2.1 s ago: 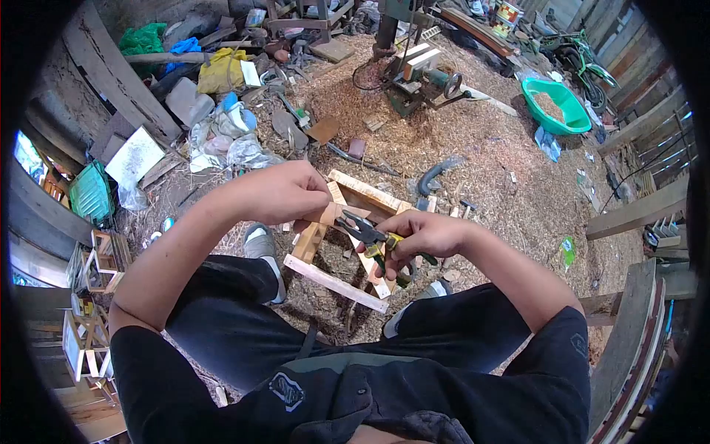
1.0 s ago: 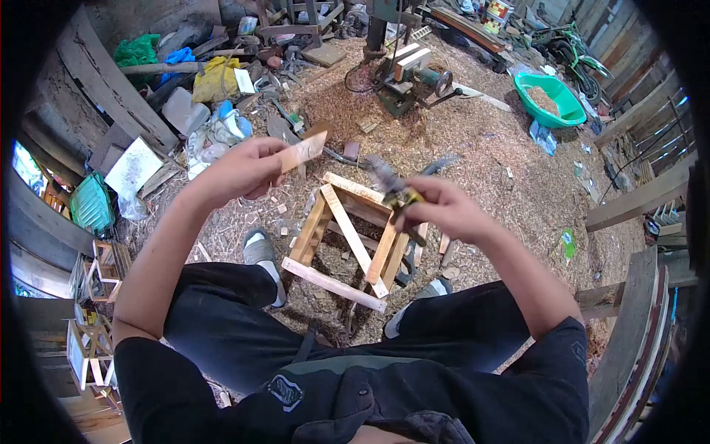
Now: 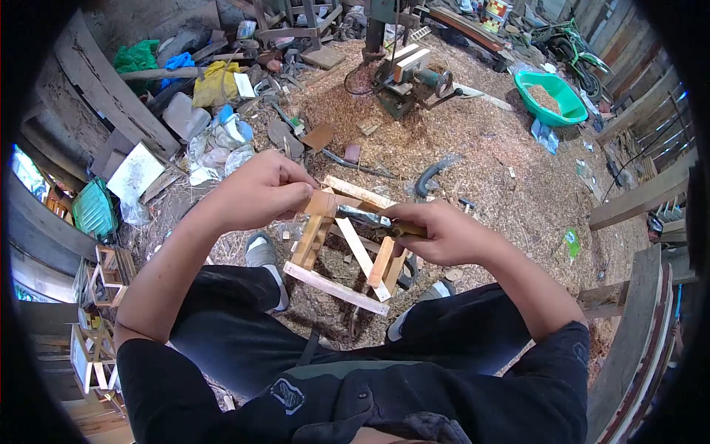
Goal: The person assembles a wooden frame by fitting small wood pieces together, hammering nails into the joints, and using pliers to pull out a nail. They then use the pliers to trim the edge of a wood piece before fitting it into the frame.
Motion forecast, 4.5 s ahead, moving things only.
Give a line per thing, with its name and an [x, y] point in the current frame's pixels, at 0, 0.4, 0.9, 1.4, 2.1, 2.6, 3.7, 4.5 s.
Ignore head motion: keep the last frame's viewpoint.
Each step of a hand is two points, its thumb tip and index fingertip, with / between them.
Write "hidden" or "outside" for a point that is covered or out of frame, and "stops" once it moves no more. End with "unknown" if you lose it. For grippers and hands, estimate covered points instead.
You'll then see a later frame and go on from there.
pliers with yellow and green handles: [388, 224] [376, 238] [393, 214] [375, 210] [377, 204] [385, 205] [407, 219] [404, 220]
short angle-cut wood slat: [322, 203] [324, 226] [320, 182] [333, 171] [331, 162] [340, 163] [366, 170] [362, 182]
left hand: [309, 194]/[315, 200] [321, 216]/[318, 229] [305, 171]/[314, 188] [317, 167]/[327, 168] [308, 175]/[320, 159] [319, 191]/[326, 161] [318, 202]/[346, 165] [345, 198]/[355, 197]
right hand: [407, 243]/[382, 218] [389, 258]/[363, 236] [403, 229]/[398, 209] [383, 230]/[381, 210] [385, 222]/[383, 199] [391, 232]/[392, 205] [398, 255]/[403, 255] [388, 249]/[394, 242]

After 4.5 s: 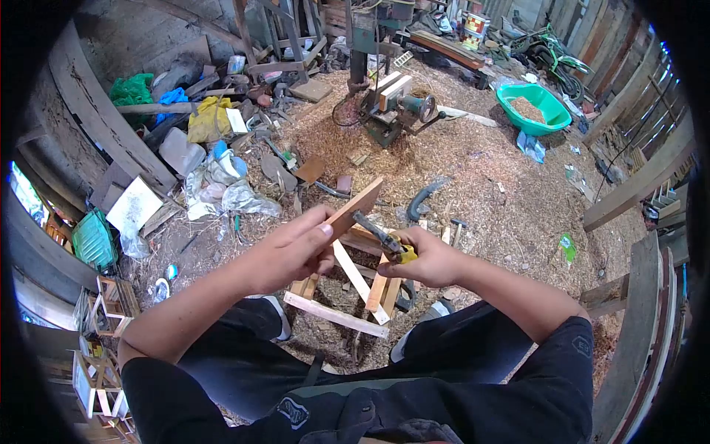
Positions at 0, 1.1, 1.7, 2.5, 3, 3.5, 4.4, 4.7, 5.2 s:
pliers with yellow and green handles: [393, 244] [395, 214] [417, 193] [413, 214] [423, 239] [430, 256] stops
short angle-cut wood slat: [349, 212] [333, 211] [329, 206] [330, 199] [352, 286] [359, 236] [382, 257] [385, 259] [379, 254]
left hand: [335, 228]/[345, 226] [325, 218]/[338, 231] [319, 204]/[336, 219] [330, 214]/[329, 216] [346, 293]/[353, 292] [355, 255]/[363, 239] [339, 273]/[342, 261] [336, 278]/[336, 265] [329, 273]/[324, 261]
right hand: [379, 272]/[385, 265] [393, 233]/[398, 228] [404, 195]/[402, 204] [398, 209]/[411, 219] [434, 275]/[444, 279] [442, 228]/[445, 224] [384, 257]/[385, 252] [390, 263]/[396, 252] [370, 258]/[386, 245]

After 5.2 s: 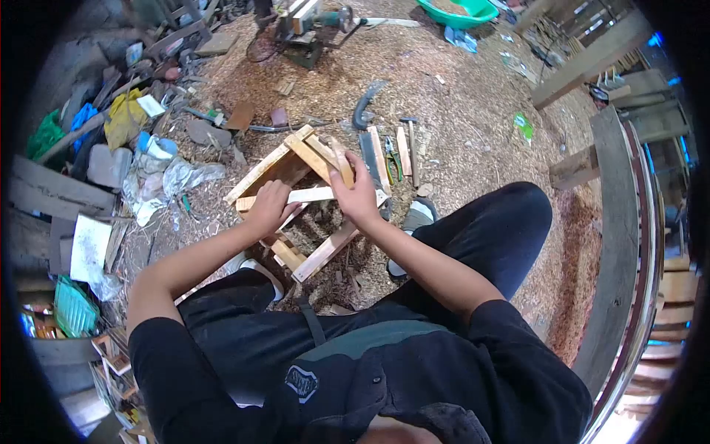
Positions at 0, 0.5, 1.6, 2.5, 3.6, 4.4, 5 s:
short angle-cut wood slat: [344, 164] [281, 188] [255, 202] [253, 199] stops
left hand: [297, 206]/[288, 196] [257, 198]/[262, 183] [244, 199]/[242, 175] [247, 196]/[245, 178] [247, 193]/[248, 176] [251, 196]/[234, 174] [223, 195]/[215, 188]
right hand: [337, 171]/[348, 154] [285, 205]/[287, 187] [266, 222]/[251, 193] [271, 215]/[259, 205] stops

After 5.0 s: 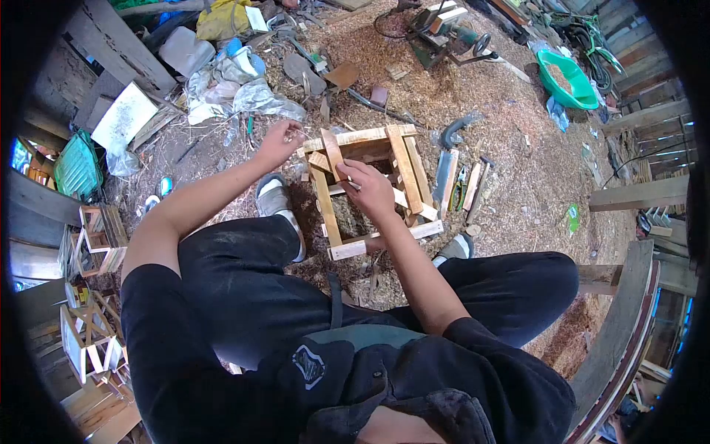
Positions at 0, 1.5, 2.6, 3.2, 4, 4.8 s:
left hand: [303, 138]/[297, 128] [328, 176]/[320, 135] stops

